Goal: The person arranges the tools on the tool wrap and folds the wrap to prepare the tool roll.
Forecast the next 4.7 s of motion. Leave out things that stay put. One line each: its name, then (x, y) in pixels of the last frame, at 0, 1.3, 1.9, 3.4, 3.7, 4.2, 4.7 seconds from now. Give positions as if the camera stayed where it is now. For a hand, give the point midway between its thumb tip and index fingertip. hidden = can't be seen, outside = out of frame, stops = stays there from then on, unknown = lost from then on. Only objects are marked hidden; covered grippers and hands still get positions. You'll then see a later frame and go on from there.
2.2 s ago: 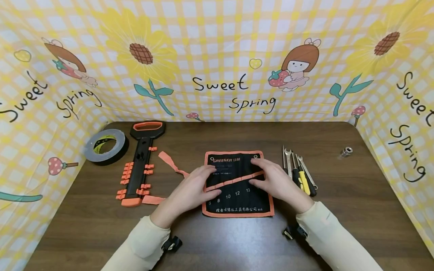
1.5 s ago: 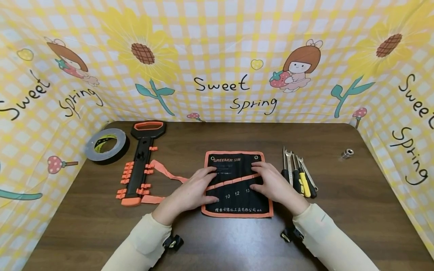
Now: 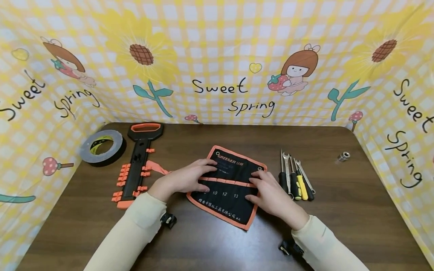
left hand: (208, 178) (206, 188) (205, 182) (205, 192) (205, 191) (204, 189) (203, 184)
right hand: (240, 186) (244, 173) (245, 178) (239, 173) (240, 174) (240, 177) (241, 180)

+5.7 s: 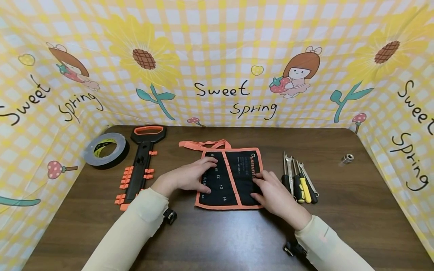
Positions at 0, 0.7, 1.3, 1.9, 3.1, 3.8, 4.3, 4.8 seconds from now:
left hand: (208, 177) (208, 180) (206, 191) unknown
right hand: (245, 185) (246, 182) (244, 188) (244, 183) (274, 170) (277, 175) (275, 177) (273, 177)

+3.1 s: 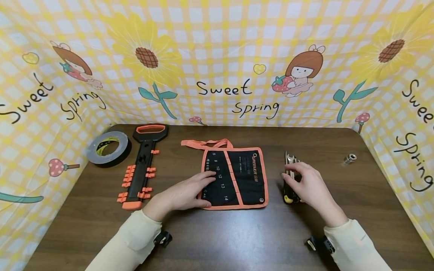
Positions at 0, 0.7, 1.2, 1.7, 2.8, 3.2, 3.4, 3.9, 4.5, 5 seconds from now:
black-handled screwdriver with yellow end: (287, 178) (287, 179) (286, 179) (285, 179) (284, 173) (283, 172) (281, 172) (279, 180) (276, 188) (273, 196)
right hand: (276, 170) (279, 174) (277, 176) (275, 176) (274, 170) (273, 170) (272, 172) (270, 180) (270, 189) (271, 196)

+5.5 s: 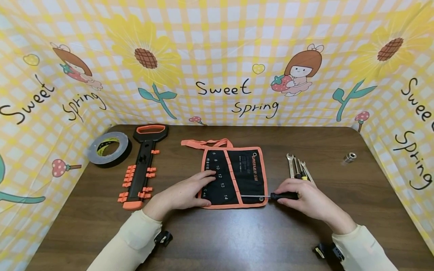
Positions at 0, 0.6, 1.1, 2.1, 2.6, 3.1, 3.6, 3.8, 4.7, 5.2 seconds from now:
black-handled screwdriver with yellow end: (269, 196) (262, 196) (257, 195) (256, 197) (256, 197) (253, 197) (252, 197) (251, 197) (248, 197) (247, 197)
right hand: (268, 196) (262, 195) (256, 194) (256, 193) (266, 198) (260, 196) (254, 195) (252, 196) (247, 194) (244, 195)

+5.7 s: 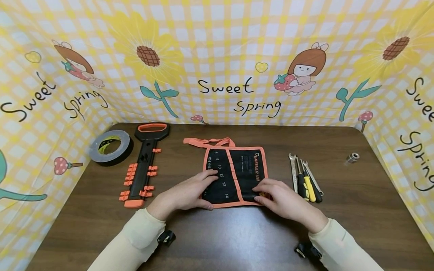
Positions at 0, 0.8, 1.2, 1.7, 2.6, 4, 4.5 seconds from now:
large silver combination wrench: (295, 177) (295, 177) (295, 178) (291, 177) (284, 174) (282, 168) (277, 174)
right hand: (247, 193) (279, 169) (284, 171) (279, 172) (273, 172) (273, 169) (267, 174)

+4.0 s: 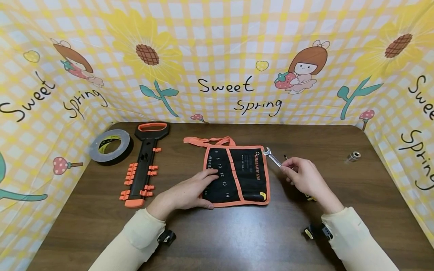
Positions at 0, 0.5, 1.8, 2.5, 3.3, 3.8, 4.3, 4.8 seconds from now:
large silver combination wrench: (282, 168) (278, 173) (264, 185) (254, 184) (250, 183) (251, 182) (250, 182) (246, 183)
right hand: (274, 168) (268, 173) (253, 185) (245, 184) (239, 182) (258, 179) (260, 182) (250, 183)

